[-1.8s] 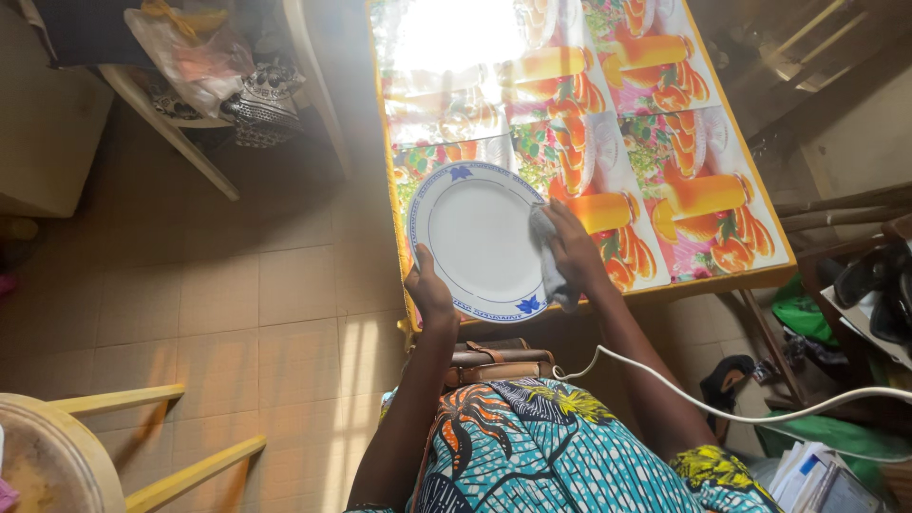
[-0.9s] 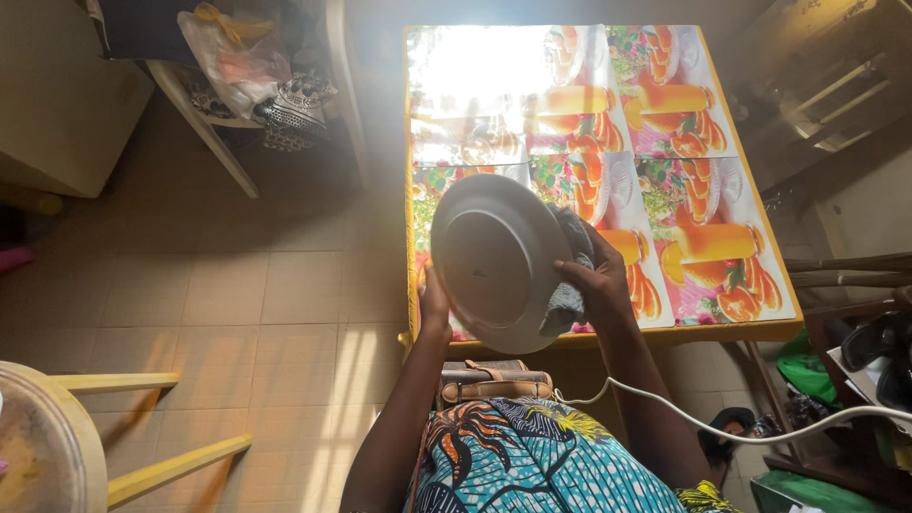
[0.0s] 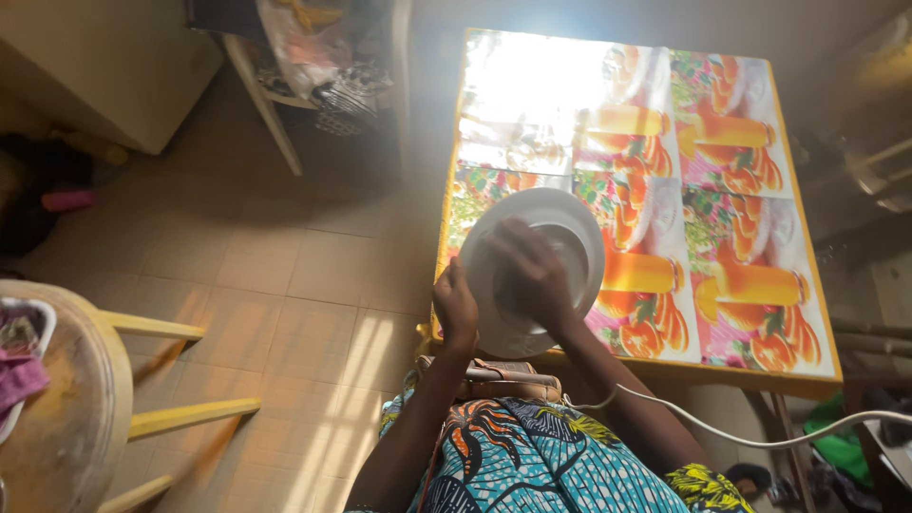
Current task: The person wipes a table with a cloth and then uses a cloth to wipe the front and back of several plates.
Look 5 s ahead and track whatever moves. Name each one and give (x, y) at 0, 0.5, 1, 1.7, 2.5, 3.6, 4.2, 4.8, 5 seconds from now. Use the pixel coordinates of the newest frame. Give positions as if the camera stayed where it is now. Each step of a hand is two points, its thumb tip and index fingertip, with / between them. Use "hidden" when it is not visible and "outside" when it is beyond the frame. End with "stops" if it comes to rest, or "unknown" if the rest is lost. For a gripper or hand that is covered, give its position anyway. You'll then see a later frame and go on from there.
white plate with blue rim: (530, 271) (472, 270) (468, 276) (469, 275) (467, 282) (483, 276) (504, 262) (498, 270) (502, 262)
grey-blue cloth: (516, 278) (461, 257) (452, 265) (484, 247) (466, 259) (494, 265) (568, 246) (510, 262) (484, 256)
left hand: (454, 258)/(470, 273) (412, 269)/(425, 282) (404, 276)/(419, 288) (415, 270)/(427, 285) (424, 270)/(431, 292) (477, 273)/(475, 273) (479, 263)/(481, 268) (474, 267)/(473, 281) (470, 274)/(470, 277)
right hand: (501, 270)/(483, 243) (463, 263)/(443, 243) (450, 257)/(422, 236) (478, 266)/(473, 212) (464, 240)/(451, 206) (466, 238)/(477, 235) (562, 229)/(563, 215) (520, 237)/(518, 225) (496, 264)/(494, 241)

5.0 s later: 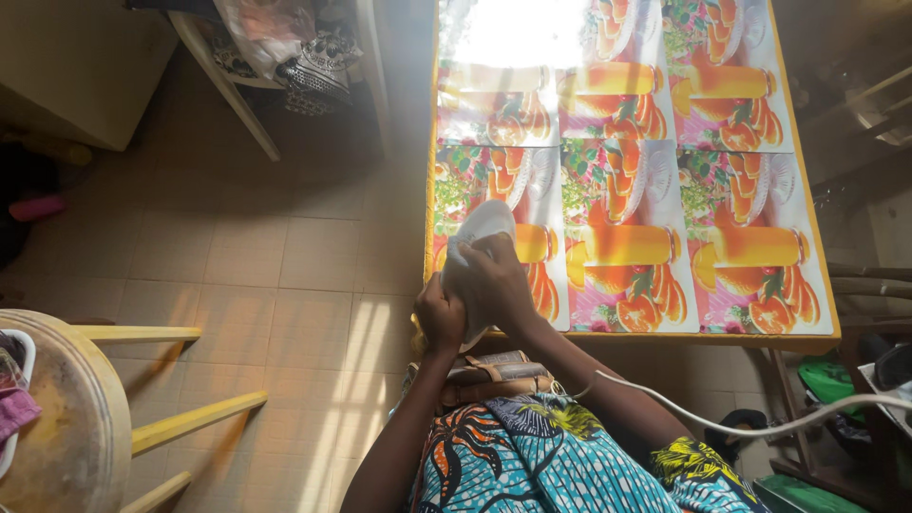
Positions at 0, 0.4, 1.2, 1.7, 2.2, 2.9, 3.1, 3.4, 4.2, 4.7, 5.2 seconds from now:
white plate with blue rim: (480, 264) (488, 266) (506, 272) (502, 281) (513, 277) (508, 285) (510, 292) (523, 286) (526, 281) (540, 279) (534, 286)
grey-blue cloth: (459, 262) (505, 251) (571, 242) (489, 265) (543, 236) (516, 258) (515, 286) (552, 233) (588, 255) (589, 243) (573, 236)
left hand: (447, 280)/(448, 282) (458, 272)/(457, 287) (460, 284)/(462, 289) (481, 281)/(475, 297) (486, 286)/(478, 298) (490, 294)/(487, 296) (492, 293)/(487, 300) (493, 295)/(487, 303) (490, 285)/(480, 306) (505, 291)/(500, 295) (495, 290)/(490, 306)
right hand: (473, 269)/(469, 244) (515, 227)/(518, 215) (559, 206)/(557, 199) (490, 245)/(487, 231) (541, 218)/(546, 189) (533, 226)/(540, 200) (504, 247)/(512, 210) (550, 220)/(562, 195) (574, 228)/(574, 242) (608, 203)/(590, 215) (596, 195)/(584, 185)

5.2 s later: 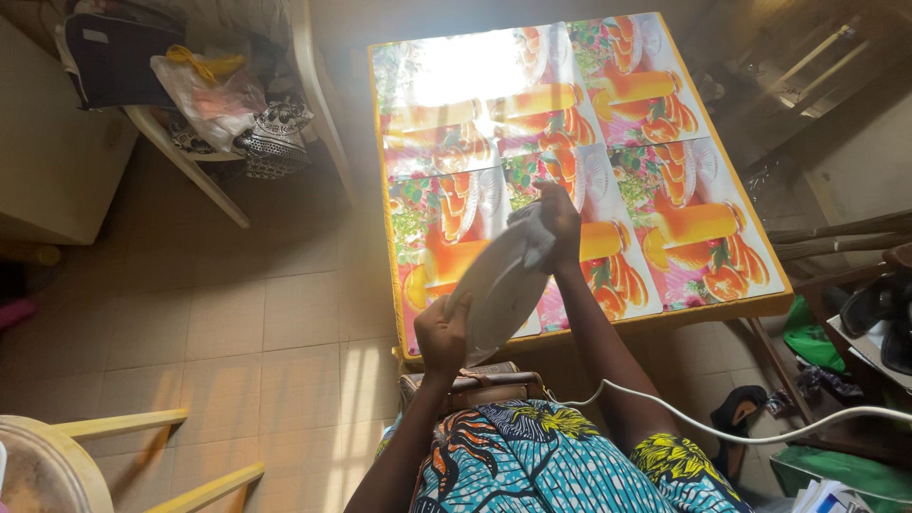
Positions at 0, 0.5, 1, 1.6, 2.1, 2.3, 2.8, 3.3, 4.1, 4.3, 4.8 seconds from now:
white plate with blue rim: (503, 286) (476, 275) (479, 279) (479, 276) (489, 280) (488, 278) (484, 283) (485, 264) (505, 286) (512, 288) (498, 280)
grey-blue cloth: (532, 235) (513, 259) (490, 252) (503, 240) (498, 226) (474, 261) (468, 269) (503, 287) (537, 224) (476, 232) (478, 278)
left hand: (467, 295)/(465, 311) (407, 284)/(418, 281) (417, 285)/(424, 282) (418, 279)/(432, 277) (444, 279)/(449, 278) (445, 278)/(453, 280) (436, 278)/(441, 277) (408, 278)/(422, 275) (439, 288)/(453, 287) (448, 288)/(461, 288) (431, 282)/(446, 279)
right hand: (543, 194)/(533, 189) (505, 261)/(529, 216) (487, 274)/(480, 227) (502, 269)/(494, 240) (488, 255)/(485, 225) (473, 298)/(466, 272) (460, 305)/(454, 287) (501, 332)/(497, 318) (544, 240)/(533, 223) (477, 277)/(465, 258) (478, 331)/(467, 285)

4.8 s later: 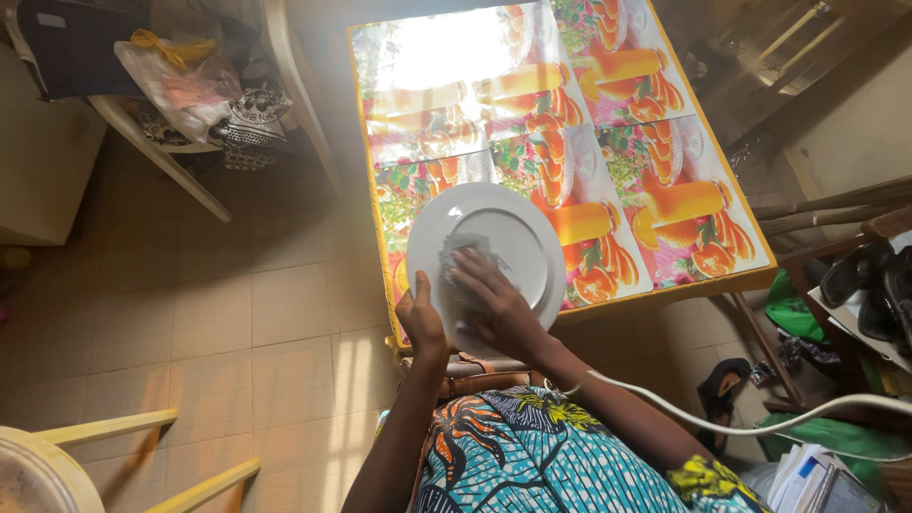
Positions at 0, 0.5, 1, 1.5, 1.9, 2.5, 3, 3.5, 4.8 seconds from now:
white plate with blue rim: (486, 268) (479, 269) (484, 249) (476, 265) (478, 256) (504, 277) (463, 255) (495, 260) (455, 285)
grey-blue cloth: (466, 266) (549, 243) (568, 248) (473, 294) (448, 292) (453, 241) (493, 282) (443, 264) (543, 310)
left hand: (419, 273)/(434, 269) (419, 275)/(433, 278) (417, 266)/(386, 264) (419, 248)/(450, 241) (403, 265)/(437, 247) (432, 270)/(451, 260) (409, 263)/(420, 247) (412, 268)/(442, 251) (384, 294)/(407, 282)
right hand: (469, 321)/(456, 274) (551, 224)/(543, 215) (574, 230)/(564, 220) (475, 315)/(471, 288) (452, 296)/(428, 257) (452, 259)/(439, 220) (495, 292)/(492, 255) (454, 285)/(438, 231) (525, 292)/(522, 288)

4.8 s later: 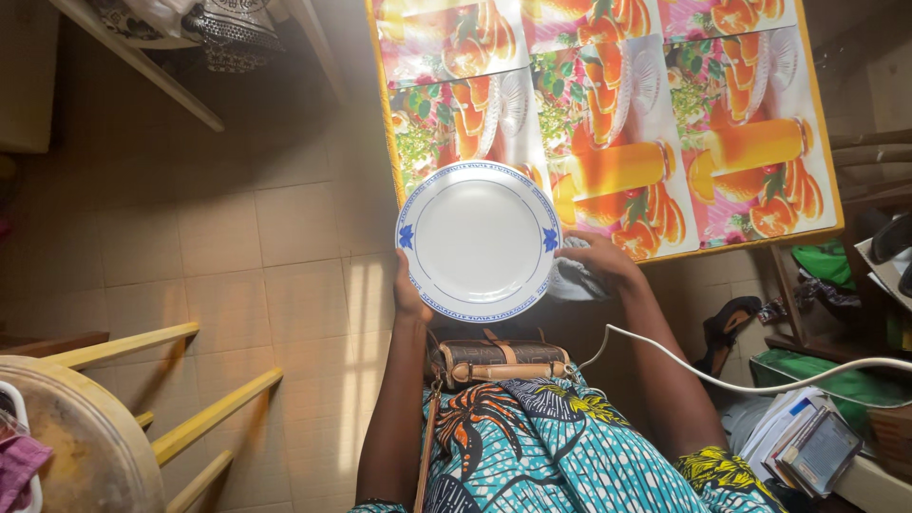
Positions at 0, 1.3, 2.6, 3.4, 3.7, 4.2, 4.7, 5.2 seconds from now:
white plate with blue rim: (479, 241) (488, 214) (482, 205) stops
grey-blue cloth: (577, 275) (562, 255) (546, 276) (534, 303) (560, 285) (541, 277) (538, 285) (540, 285)
left hand: (399, 251)/(424, 234) (431, 243)/(417, 231) (474, 269)/(444, 222) (445, 233)/(427, 201) (501, 277)/(459, 235) (474, 273)/(439, 222) (442, 259)/(424, 238) (418, 255)/(416, 257)
right hand: (559, 255)/(555, 247) (555, 234)/(562, 222) (537, 255)/(539, 222) (513, 283)/(509, 245) (551, 271)/(539, 225) (520, 263)/(537, 213) (518, 268)/(539, 215) (519, 270)/(541, 217)

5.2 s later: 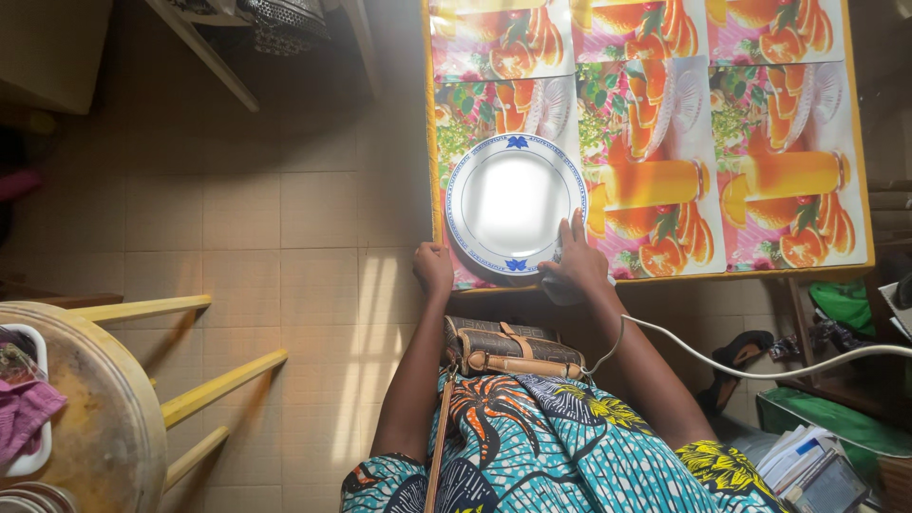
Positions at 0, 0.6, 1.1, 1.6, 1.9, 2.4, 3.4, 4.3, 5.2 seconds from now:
grey-blue cloth: (560, 286) (559, 286) (559, 285) (559, 286) (565, 282) (558, 292) (549, 203) (486, 167) (467, 230)
left hand: (441, 247)/(439, 248) (443, 249)/(440, 251) (474, 246)/(450, 215) (494, 270)/(466, 228) (495, 273)/(468, 231) (493, 271)/(464, 226) (498, 280)/(468, 220) (493, 275)/(468, 216) (458, 258)/(439, 217)
right hand: (541, 270)/(568, 220) (542, 270)/(568, 219) (540, 269)/(566, 219) (542, 268)/(565, 218) (547, 266)/(567, 214) (543, 275)/(567, 226) (549, 233)/(559, 188) (487, 205)/(481, 155) (472, 256)/(448, 228)

